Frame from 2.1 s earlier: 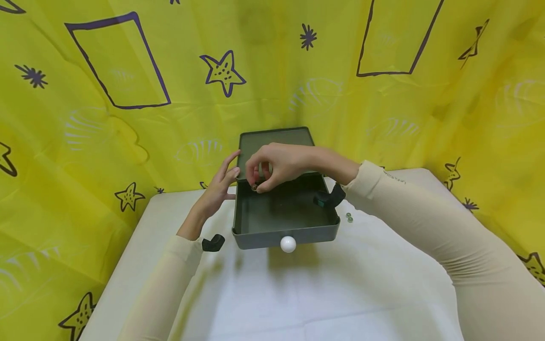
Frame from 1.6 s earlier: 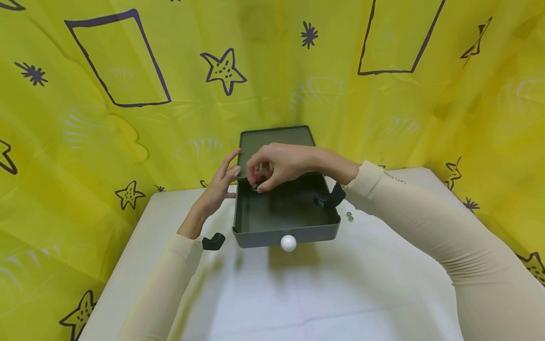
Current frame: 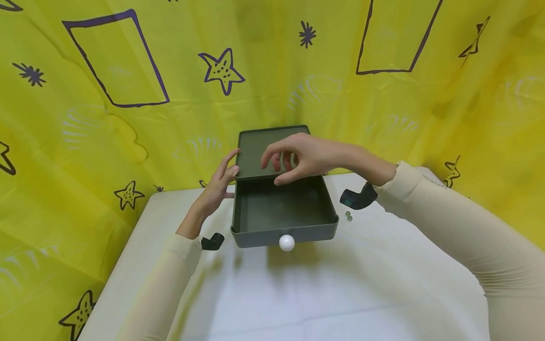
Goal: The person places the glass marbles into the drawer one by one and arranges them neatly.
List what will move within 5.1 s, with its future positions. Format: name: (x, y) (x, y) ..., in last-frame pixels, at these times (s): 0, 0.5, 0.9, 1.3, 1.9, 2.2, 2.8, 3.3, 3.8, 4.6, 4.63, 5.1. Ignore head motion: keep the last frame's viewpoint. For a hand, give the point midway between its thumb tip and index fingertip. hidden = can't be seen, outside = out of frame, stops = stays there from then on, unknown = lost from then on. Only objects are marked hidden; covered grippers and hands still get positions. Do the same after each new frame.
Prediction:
green glass marble: (349, 218) (349, 218) (349, 218) (349, 218) (349, 218) (349, 218) (349, 218) (348, 216) (348, 214) (348, 214) (348, 214) (356, 207)
right hand: (275, 176) (306, 169) (338, 170) (357, 181) (361, 198) (360, 205) (356, 218) (356, 220) (355, 220) (356, 220) (357, 220) (363, 211)

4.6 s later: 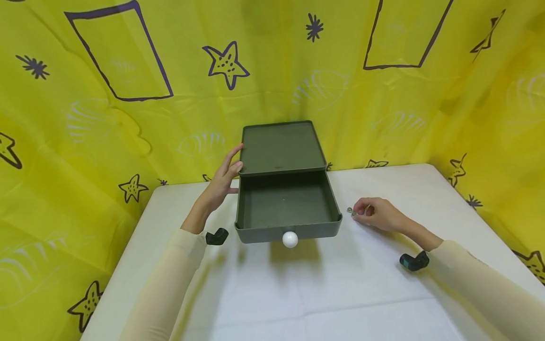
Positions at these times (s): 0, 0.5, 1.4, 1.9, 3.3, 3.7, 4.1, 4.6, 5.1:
green glass marble: (353, 213) (362, 206) (377, 156) (375, 137) (285, 158) (264, 171) (255, 179) (256, 181) (259, 216)
right hand: (360, 217) (367, 208) (384, 160) (384, 142) (292, 161) (270, 172) (262, 182) stops

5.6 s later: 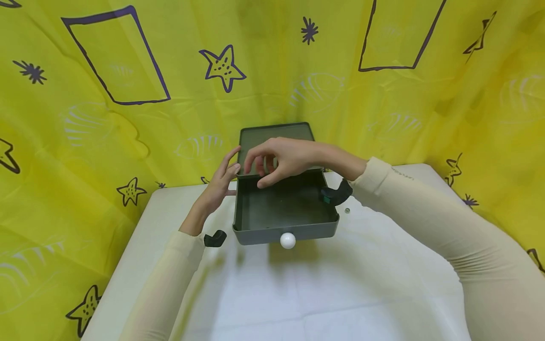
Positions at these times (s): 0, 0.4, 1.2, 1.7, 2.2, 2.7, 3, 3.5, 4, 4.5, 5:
right hand: (258, 180) (269, 169) (319, 142) (341, 146) (346, 168) (348, 190) (350, 199) (351, 211) stops

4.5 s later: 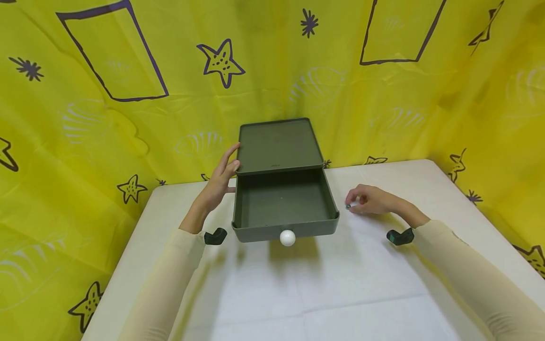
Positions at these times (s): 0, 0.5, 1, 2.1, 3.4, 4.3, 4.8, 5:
green glass marble: (348, 207) (348, 206) (348, 203) (351, 147) (298, 153) (248, 184) stops
right hand: (354, 209) (354, 209) (355, 206) (358, 151) (309, 153) (260, 182) stops

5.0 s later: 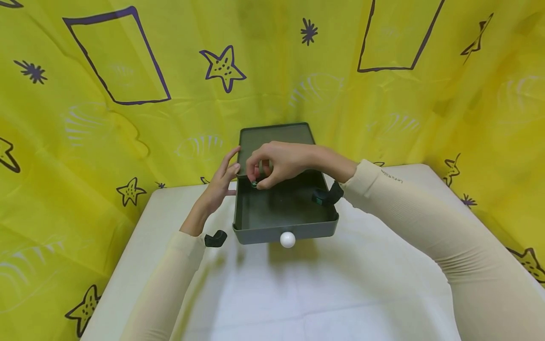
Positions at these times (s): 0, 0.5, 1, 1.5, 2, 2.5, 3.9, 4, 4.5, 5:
green glass marble: (255, 185) (256, 219) (256, 219) hidden hidden hidden hidden hidden hidden hidden
dark green drawer with white knob: (285, 208) (285, 208) (285, 208) (285, 208) (285, 208) (285, 208) (285, 208) (285, 208) (284, 203) (281, 188)
right hand: (261, 185) (257, 185) (259, 179) (282, 178) (315, 195) (323, 236) (293, 246) (293, 246) (290, 235) (286, 200)

